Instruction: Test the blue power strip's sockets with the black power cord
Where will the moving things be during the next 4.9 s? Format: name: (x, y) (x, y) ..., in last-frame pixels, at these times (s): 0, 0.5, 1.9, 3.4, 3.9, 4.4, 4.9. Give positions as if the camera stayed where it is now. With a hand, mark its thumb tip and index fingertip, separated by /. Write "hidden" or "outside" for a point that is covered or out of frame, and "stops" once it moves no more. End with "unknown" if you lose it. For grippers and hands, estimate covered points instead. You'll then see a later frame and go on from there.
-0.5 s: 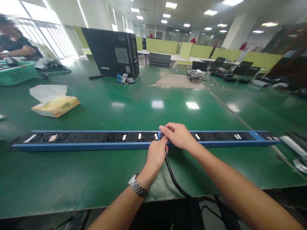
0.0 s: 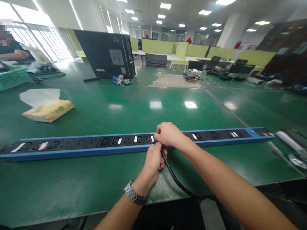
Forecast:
black power cord with plug: (173, 176) (216, 156) (254, 156) (286, 170) (287, 168) (281, 174) (257, 172)
left hand: (163, 140)/(167, 152) (147, 135)/(145, 133) (147, 134)/(145, 133) (147, 135)/(144, 133) (147, 134)/(144, 133) (147, 135)/(145, 133) (148, 135)/(144, 136)
right hand: (158, 134)/(159, 136) (187, 116)/(187, 121) (221, 118)/(219, 117) (248, 129)/(249, 129) (248, 127)/(248, 128) (252, 128)/(252, 128) (222, 129)/(224, 132)

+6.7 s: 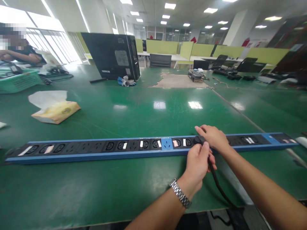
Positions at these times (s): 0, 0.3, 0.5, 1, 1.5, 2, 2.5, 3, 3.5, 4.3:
black power cord with plug: (214, 178) (221, 166) (183, 189) (189, 188) (152, 208) (161, 192) (176, 190) (180, 188) (136, 206) (176, 191)
left hand: (214, 139)/(218, 152) (213, 101)/(219, 117) (165, 139)/(166, 153) (175, 140)/(175, 155) (143, 137)/(140, 152) (143, 138)/(143, 154) (167, 140)/(165, 157) (166, 140)/(166, 156) (127, 143)/(120, 159) (168, 142)/(166, 158)

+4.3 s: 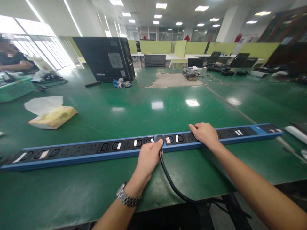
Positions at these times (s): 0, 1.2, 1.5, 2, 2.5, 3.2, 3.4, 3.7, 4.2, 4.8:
black power cord with plug: (172, 185) (241, 168) (234, 172) (218, 171) (215, 174) (250, 166) (246, 169) (258, 165) (261, 166) (259, 170)
left hand: (163, 140)/(162, 156) (170, 142)/(170, 137) (162, 142)/(162, 136) (162, 141)/(162, 136) (163, 141)/(162, 136) (163, 141)/(162, 135) (163, 141)/(162, 135) (163, 140)/(162, 135) (163, 141)/(162, 135) (153, 148)/(146, 133)
right hand: (190, 126)/(194, 134) (196, 138)/(193, 130) (196, 137)/(193, 133) (195, 137)/(195, 134) (189, 140)/(192, 136) (217, 130)/(218, 130) (212, 132)/(213, 132) (231, 130)/(233, 131) (229, 129)/(233, 131) (225, 132)/(227, 132)

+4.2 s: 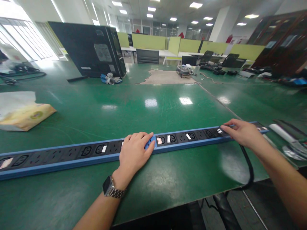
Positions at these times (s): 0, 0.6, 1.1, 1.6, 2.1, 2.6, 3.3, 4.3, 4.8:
black power cord with plug: (249, 163) (248, 167) (275, 157) (274, 160) (288, 153) (250, 166) (210, 166) (206, 164) (200, 166)
left hand: (154, 141)/(153, 135) (143, 150)/(136, 132) (135, 151)/(128, 137) (134, 151)/(128, 136) (135, 151)/(128, 136) (135, 150)/(128, 136) (135, 151)/(128, 136) (178, 174)/(180, 164) (193, 145)/(196, 147)
right hand: (221, 127)/(224, 129) (216, 131)/(218, 130) (244, 123)/(245, 122) (243, 126)/(243, 124) (249, 117)/(249, 116) (217, 130)/(218, 130) (184, 130)/(187, 132) (180, 131)/(184, 133) (178, 127)/(186, 131)

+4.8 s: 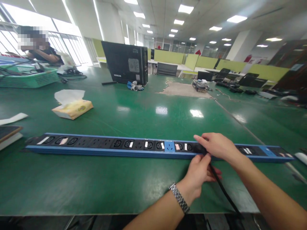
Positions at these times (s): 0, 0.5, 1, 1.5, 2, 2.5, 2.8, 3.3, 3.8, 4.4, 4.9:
black power cord with plug: (216, 177) (222, 173) (185, 187) (174, 177) (149, 198) (181, 188) (182, 188) (191, 183) (219, 176) (215, 176) (219, 180)
left hand: (211, 154)/(213, 158) (211, 133)/(217, 149) (173, 142)/(175, 159) (144, 123)/(149, 143) (141, 141)/(138, 156) (173, 142)/(170, 162) (174, 141)/(172, 159) (186, 141)/(186, 161) (207, 145)/(207, 163) (173, 137)/(172, 137) (175, 141)/(173, 140)

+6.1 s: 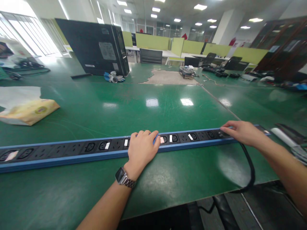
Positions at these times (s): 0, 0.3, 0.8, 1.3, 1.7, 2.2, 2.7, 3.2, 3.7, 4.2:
black power cord with plug: (250, 161) (248, 167) (275, 161) (274, 161) (277, 161) (275, 163) (256, 161) (250, 164) (209, 166) (204, 168)
left hand: (159, 137)/(158, 134) (160, 137)/(158, 134) (159, 137)/(158, 135) (159, 137)/(158, 135) (159, 137)/(158, 135) (159, 137)/(158, 134) (159, 137)/(158, 134) (159, 137)/(158, 134) (150, 135)/(152, 132) (127, 136)/(127, 141)
right hand: (221, 129)/(222, 131) (218, 131)/(219, 132) (244, 126)/(245, 127) (244, 127)/(244, 128) (243, 126)/(244, 128) (247, 126)/(246, 126) (220, 128)/(221, 130) (214, 124)/(214, 126) (182, 132)/(185, 134) (175, 129)/(178, 131)

